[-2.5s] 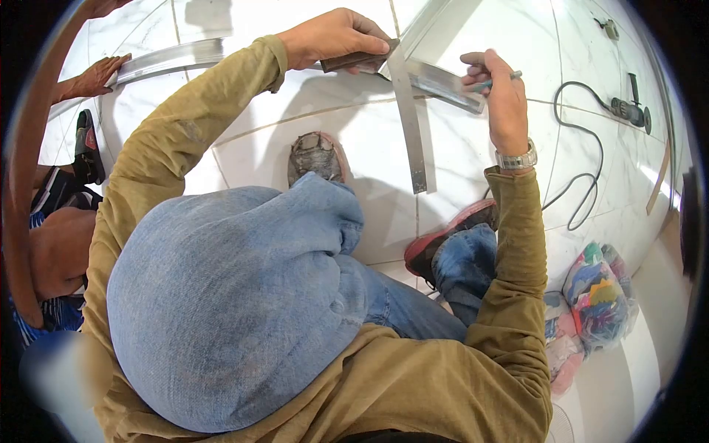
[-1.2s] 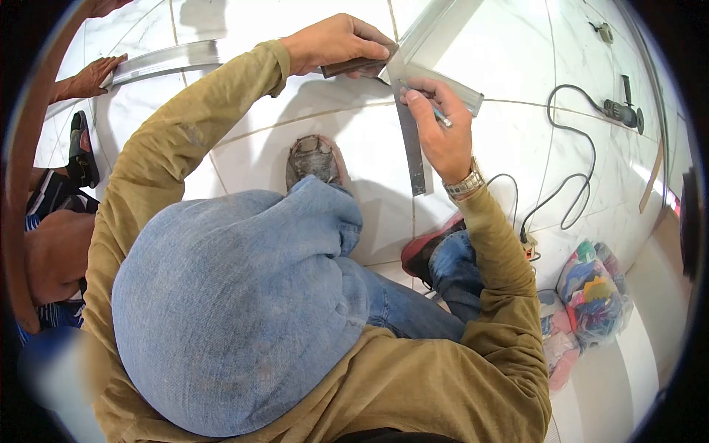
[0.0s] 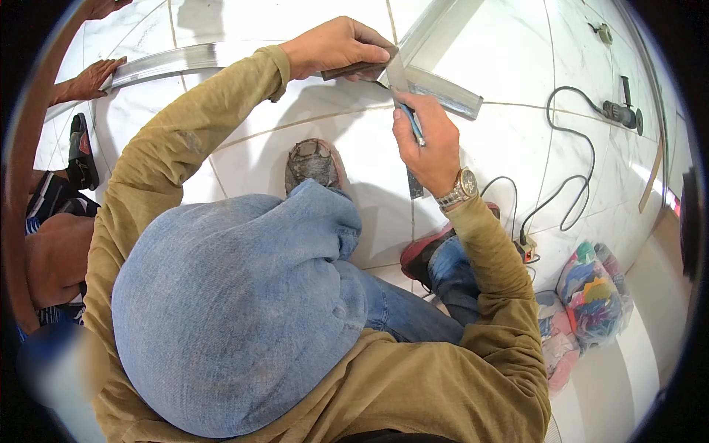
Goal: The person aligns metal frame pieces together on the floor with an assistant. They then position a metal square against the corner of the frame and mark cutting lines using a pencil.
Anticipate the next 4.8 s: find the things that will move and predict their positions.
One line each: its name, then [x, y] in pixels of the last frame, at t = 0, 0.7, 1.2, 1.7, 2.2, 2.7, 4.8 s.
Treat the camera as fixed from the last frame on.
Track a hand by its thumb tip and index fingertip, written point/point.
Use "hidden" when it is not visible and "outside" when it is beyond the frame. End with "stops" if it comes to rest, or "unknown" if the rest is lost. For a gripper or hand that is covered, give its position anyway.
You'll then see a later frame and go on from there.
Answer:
right hand: [399, 116]/[401, 97] [393, 106]/[394, 89] [394, 105]/[394, 87] [404, 119]/[402, 103] [395, 105]/[392, 88] [442, 98]/[439, 85] unknown

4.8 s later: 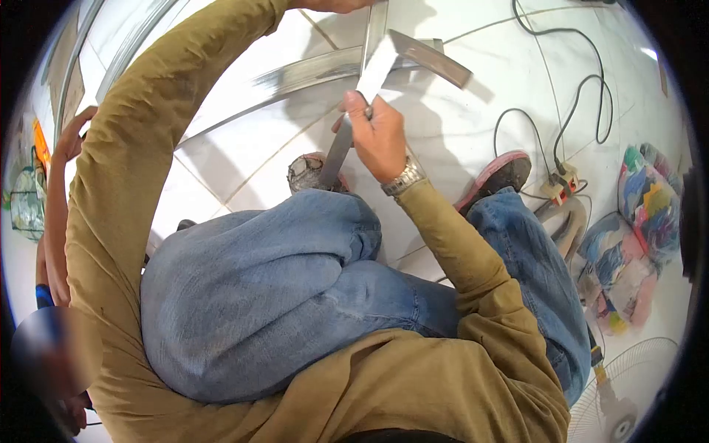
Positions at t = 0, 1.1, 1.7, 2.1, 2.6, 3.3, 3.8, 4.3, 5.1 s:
blue pencil: hidden hidden [442, 98] [457, 86] [432, 89] [411, 82] [407, 78] stops

